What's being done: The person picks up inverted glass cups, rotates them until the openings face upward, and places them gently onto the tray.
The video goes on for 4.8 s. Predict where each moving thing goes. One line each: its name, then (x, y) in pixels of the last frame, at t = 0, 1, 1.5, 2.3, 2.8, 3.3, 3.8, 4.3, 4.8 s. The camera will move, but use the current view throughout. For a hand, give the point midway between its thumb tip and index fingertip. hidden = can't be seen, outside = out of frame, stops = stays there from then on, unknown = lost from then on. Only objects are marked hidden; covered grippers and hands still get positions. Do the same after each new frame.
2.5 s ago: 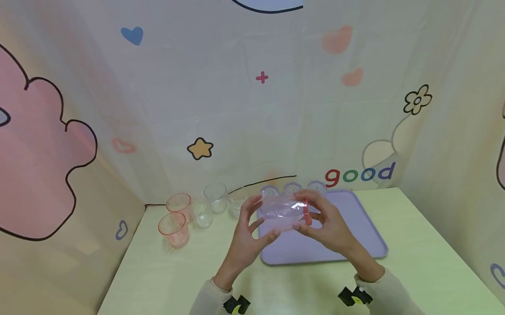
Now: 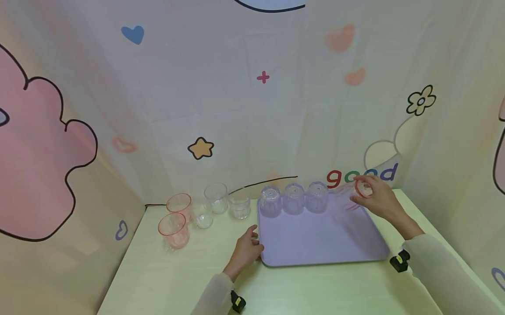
pink glass cup: (353, 194) (344, 194) (341, 195) stops
right hand: (348, 186) (338, 184) (336, 185) (331, 187) (334, 184) (340, 190) (352, 203) (363, 212) (371, 220)

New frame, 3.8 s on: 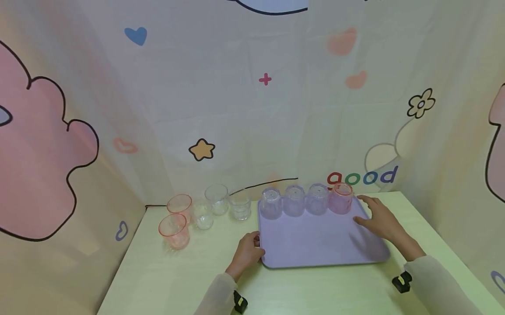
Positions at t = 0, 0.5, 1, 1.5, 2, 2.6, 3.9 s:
left hand: (263, 237) (263, 236) (263, 236) (263, 236) (263, 237) (264, 234) (232, 217)
right hand: (352, 205) (363, 214) (371, 222) (373, 227) stops

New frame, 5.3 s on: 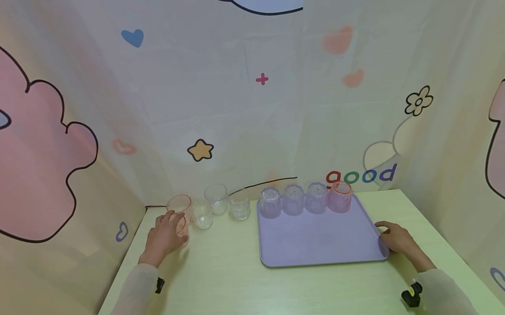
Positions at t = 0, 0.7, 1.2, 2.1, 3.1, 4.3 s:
pink glass cup: (176, 231) (177, 231) (176, 228) (178, 221) (207, 216) (238, 216)
left hand: (192, 220) (190, 219) (188, 219) (189, 215) (211, 211) (236, 210)
right hand: (374, 226) (374, 226) (373, 226) (374, 226) (373, 226) (348, 205)

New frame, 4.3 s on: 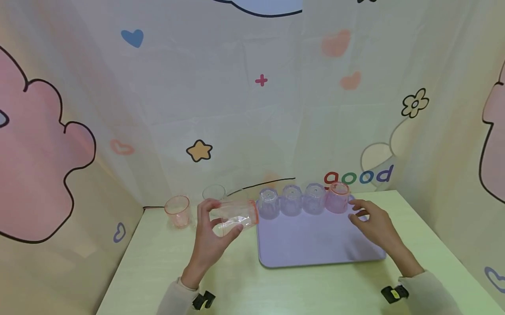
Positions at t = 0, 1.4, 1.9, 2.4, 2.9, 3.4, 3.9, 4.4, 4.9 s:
pink glass cup: (237, 216) (274, 219) (280, 221) (288, 216) (290, 214) (286, 212) (277, 217) (272, 221) (269, 222)
left hand: (235, 210) (265, 212) (268, 211) (252, 212) (254, 222) (255, 229) (258, 229) (259, 230) (261, 234)
right hand: (346, 206) (286, 215) (286, 216) (292, 211) (290, 208) (285, 207) (277, 209) (271, 212) (266, 213)

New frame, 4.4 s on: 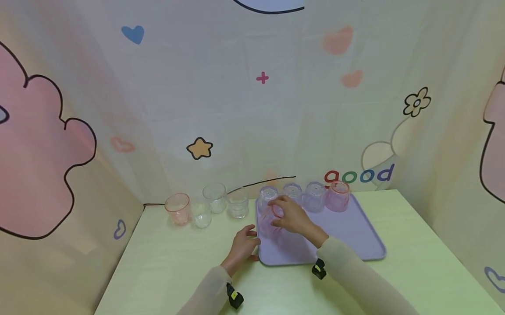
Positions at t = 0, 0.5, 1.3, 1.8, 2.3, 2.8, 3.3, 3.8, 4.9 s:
right hand: (271, 210) (267, 211) (266, 210) (279, 206) (304, 203) (330, 201) (350, 205) (363, 212) (367, 220)

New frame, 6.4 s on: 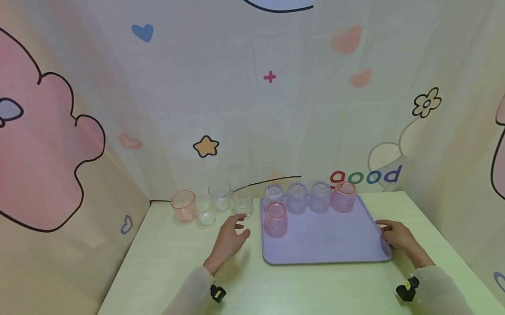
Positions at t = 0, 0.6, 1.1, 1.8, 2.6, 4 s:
left hand: (251, 218) (230, 205) (213, 199) (202, 201) (202, 201) (195, 197)

